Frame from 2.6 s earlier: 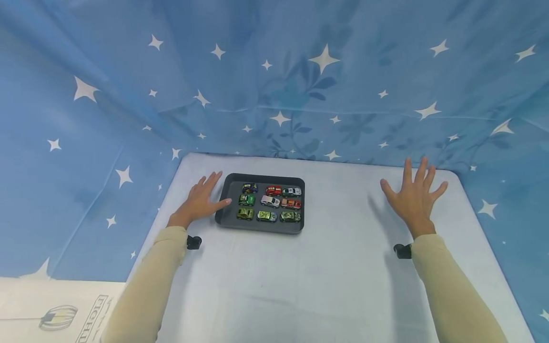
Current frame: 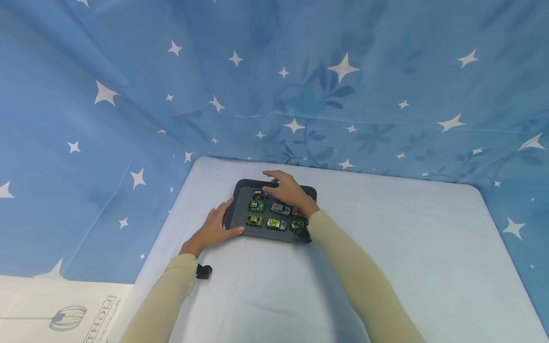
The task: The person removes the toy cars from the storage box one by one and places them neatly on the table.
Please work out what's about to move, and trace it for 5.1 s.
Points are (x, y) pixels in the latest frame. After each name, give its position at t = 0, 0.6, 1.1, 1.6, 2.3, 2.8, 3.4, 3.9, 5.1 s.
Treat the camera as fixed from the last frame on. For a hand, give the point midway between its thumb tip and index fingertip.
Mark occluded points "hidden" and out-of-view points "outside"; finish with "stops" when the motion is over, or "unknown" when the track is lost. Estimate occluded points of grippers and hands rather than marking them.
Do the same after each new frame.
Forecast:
black patterned toy car: (260, 195) (260, 194) (261, 194) (261, 194) (261, 192) (273, 191) (299, 187) (315, 184) (334, 204)
right hand: (266, 180) (260, 190) (263, 194) (262, 194) (262, 194) (274, 191) (300, 188) (317, 185) (338, 205)

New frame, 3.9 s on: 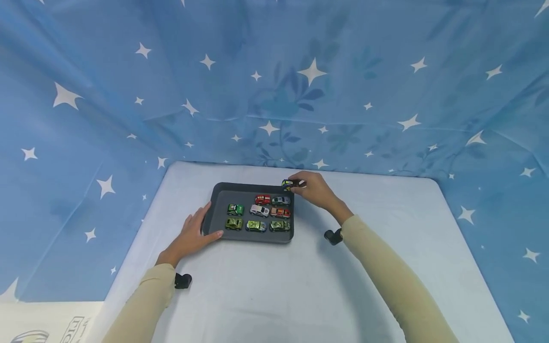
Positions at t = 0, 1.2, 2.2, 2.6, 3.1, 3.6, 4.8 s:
black patterned toy car: (292, 184) (310, 202) (308, 207) stops
right hand: (293, 185) (314, 203) (312, 207) (309, 200) (302, 191) (285, 185) (240, 194)

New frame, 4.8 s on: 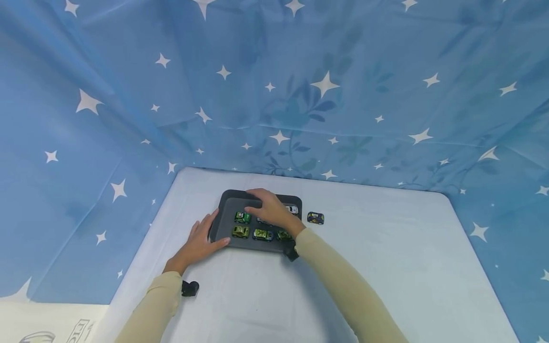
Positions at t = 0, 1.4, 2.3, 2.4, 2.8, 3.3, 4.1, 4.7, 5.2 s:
bright green toy car: (243, 217) (242, 216) (242, 216) (242, 216) (243, 216) (247, 213) (268, 208) (289, 207) (307, 209)
right hand: (249, 201) (240, 214) (241, 217) (242, 217) (242, 217) (246, 215) (267, 210) (287, 208) (306, 210)

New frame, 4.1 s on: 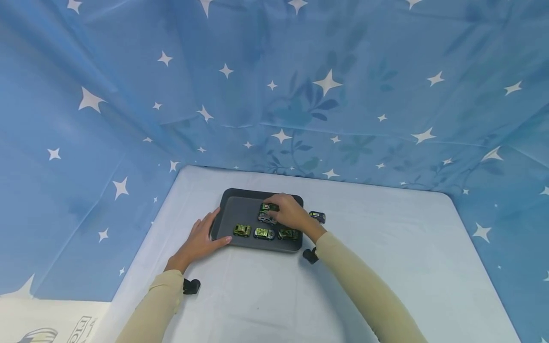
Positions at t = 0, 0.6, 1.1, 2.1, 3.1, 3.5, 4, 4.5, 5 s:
bright green toy car: (269, 207) (290, 206) (308, 208) (320, 226) (317, 232) stops
right hand: (268, 209) (288, 207) (307, 209) (322, 227) (319, 233) (318, 234) (320, 227) (314, 217) (296, 211)

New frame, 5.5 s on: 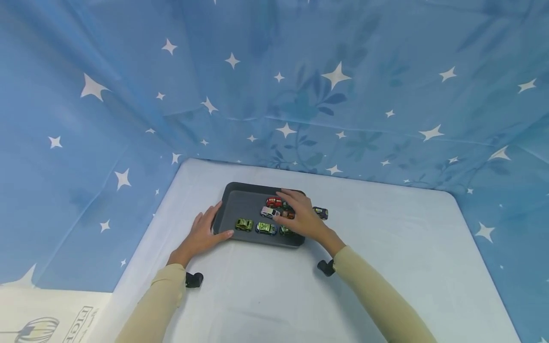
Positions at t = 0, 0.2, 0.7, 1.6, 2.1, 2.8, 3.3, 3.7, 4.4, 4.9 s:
olive green toy car: (244, 225) (244, 225) (244, 225) (242, 223) (243, 223) (243, 221) (255, 215) (267, 213) (300, 216) (318, 226)
right hand: (279, 207) (271, 207) (249, 208) (240, 219) (244, 223) (242, 222) (255, 217) (268, 214) (300, 218) (320, 227)

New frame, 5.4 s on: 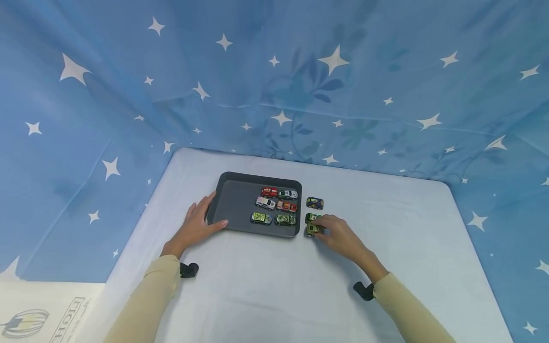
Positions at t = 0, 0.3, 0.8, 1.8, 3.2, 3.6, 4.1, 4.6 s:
right hand: (317, 231) (317, 236) (316, 238) (315, 232) (286, 191) (275, 182) (267, 183) (268, 187)

